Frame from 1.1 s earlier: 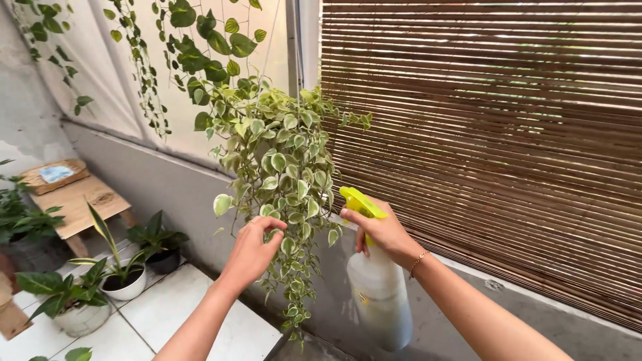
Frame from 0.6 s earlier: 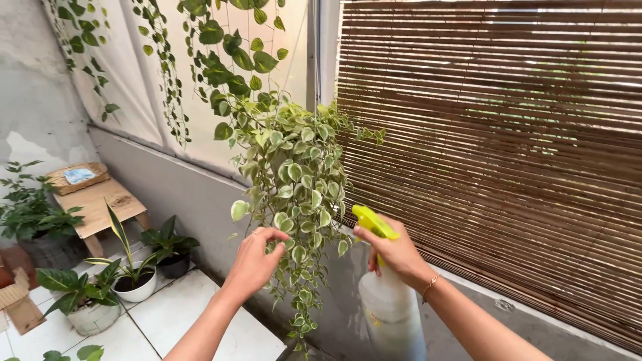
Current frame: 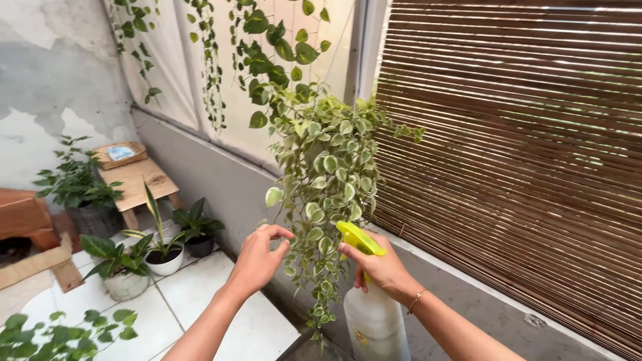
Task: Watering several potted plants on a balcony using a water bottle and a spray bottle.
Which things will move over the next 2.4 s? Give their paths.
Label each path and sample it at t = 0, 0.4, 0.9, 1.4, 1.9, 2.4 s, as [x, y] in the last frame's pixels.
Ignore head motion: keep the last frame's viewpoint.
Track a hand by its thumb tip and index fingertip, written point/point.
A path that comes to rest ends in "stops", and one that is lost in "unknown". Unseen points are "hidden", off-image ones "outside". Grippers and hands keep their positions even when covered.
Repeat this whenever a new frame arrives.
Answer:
white spray bottle with yellow nozzle: [373, 308] [360, 306] [367, 311] [359, 318] [332, 312] [345, 318]
left hand: [287, 243]/[290, 237] [275, 244]/[278, 238] [279, 250]/[283, 245] [270, 257]/[274, 254] [267, 260]/[271, 257] [269, 269]/[273, 266]
right hand: [341, 247]/[339, 241] [332, 249]/[336, 247] [348, 258]/[352, 257] [334, 274]/[340, 275] [309, 268]/[318, 270] [320, 277]/[330, 280]

